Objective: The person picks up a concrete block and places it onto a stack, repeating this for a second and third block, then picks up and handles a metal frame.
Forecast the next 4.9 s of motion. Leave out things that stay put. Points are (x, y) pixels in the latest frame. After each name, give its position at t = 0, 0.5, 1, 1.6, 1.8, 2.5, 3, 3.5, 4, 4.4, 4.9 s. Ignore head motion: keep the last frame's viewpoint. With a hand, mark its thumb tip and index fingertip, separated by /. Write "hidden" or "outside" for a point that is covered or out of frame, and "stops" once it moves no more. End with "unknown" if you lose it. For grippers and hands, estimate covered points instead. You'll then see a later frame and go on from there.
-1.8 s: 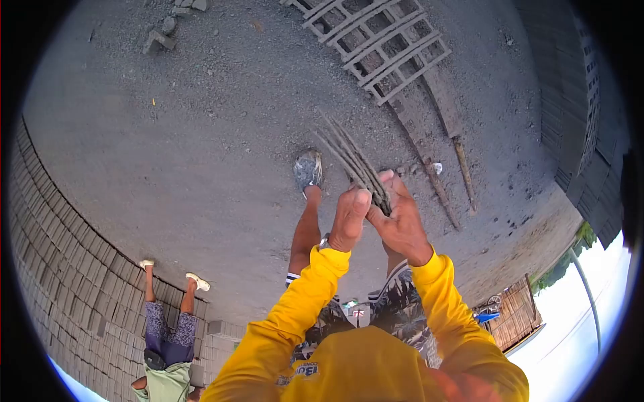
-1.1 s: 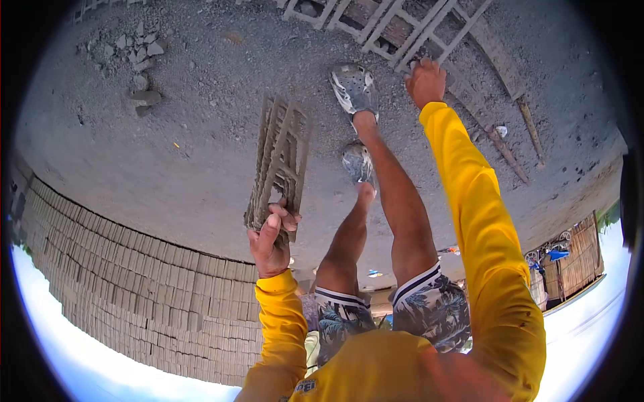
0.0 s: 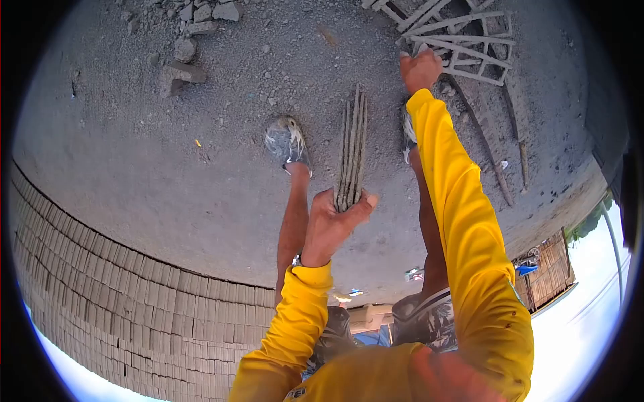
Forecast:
bunch of ladder-shaped metal frames: (351, 151) (354, 145) (385, 173) (168, 330) (132, 341) (116, 291) (225, 397) (128, 308) (258, 345) (226, 293) (172, 349)
bunch of ladder-shaped metal frames: (465, 48) (449, 24) (573, 46) (595, 240) (605, 255) (615, 254) hidden (601, 255) hidden (593, 257) (617, 246)
left hand: (375, 199)/(368, 206) (384, 195)/(375, 199) (389, 214)/(384, 211) (141, 364)/(150, 366) (122, 327)/(127, 325) (105, 365)/(101, 345) (326, 339)/(304, 311) (107, 381)/(106, 352) (373, 276)/(350, 258) (199, 369)/(188, 314) (233, 307)/(227, 299)
right hand: (405, 55)/(418, 53) (378, 17)/(394, 21) (558, 87)/(550, 74) (603, 255)/(601, 246) (606, 250)/(605, 240) (601, 254)/(597, 242) (604, 207)/(598, 205) (594, 249)/(590, 238) (595, 208)/(591, 211) (582, 237)/(579, 233) (594, 215)/(593, 211)

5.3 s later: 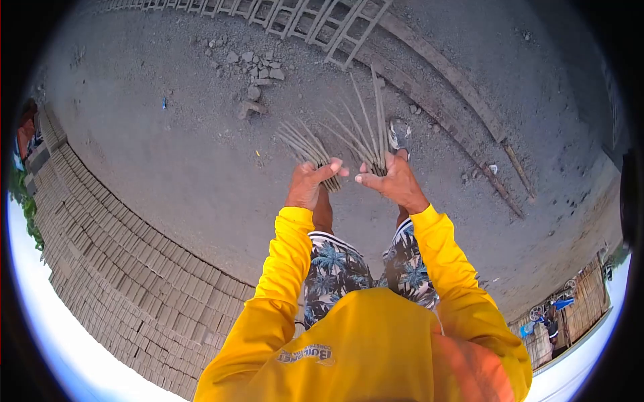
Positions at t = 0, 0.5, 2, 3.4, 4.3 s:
bunch of ladder-shaped metal frames: (310, 151) (290, 175) (399, 95) (392, 47) (385, 39)
bunch of ladder-shaped metal frames: (366, 131) (297, 167) hidden hidden hidden
bunch of ladder-shaped metal frames: (347, 28) (347, 28) (347, 28) (347, 28) (332, 16)
left hand: (333, 164)/(338, 160) (296, 199)/(304, 181) (459, 134)/(440, 128) (369, 89)/(360, 94) (264, 73)/(269, 72)
right hand: (362, 180)/(372, 168) (296, 197)/(307, 179) (343, 143)/(335, 144) (399, 38)/(404, 30) (309, 43)/(315, 33)

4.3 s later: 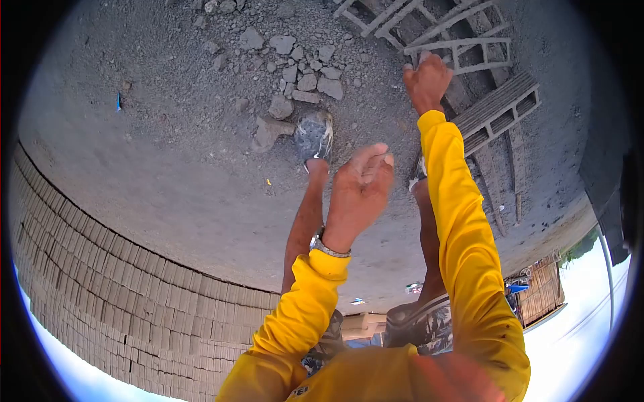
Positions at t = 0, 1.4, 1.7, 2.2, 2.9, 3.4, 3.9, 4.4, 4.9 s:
bunch of ladder-shaped metal frames: (461, 45) outside outside (68, 228) (68, 48) hidden hidden hidden hidden
left hand: (389, 162)/(387, 150) (279, 113)/(293, 107) (256, 118)/(277, 95) (79, 272)/(113, 209) (45, 140)/(64, 127) unknown
right hand: (409, 65)/(423, 54) outside (335, 16)/(363, 10) (123, 293)/(106, 240) outside outside outside unknown

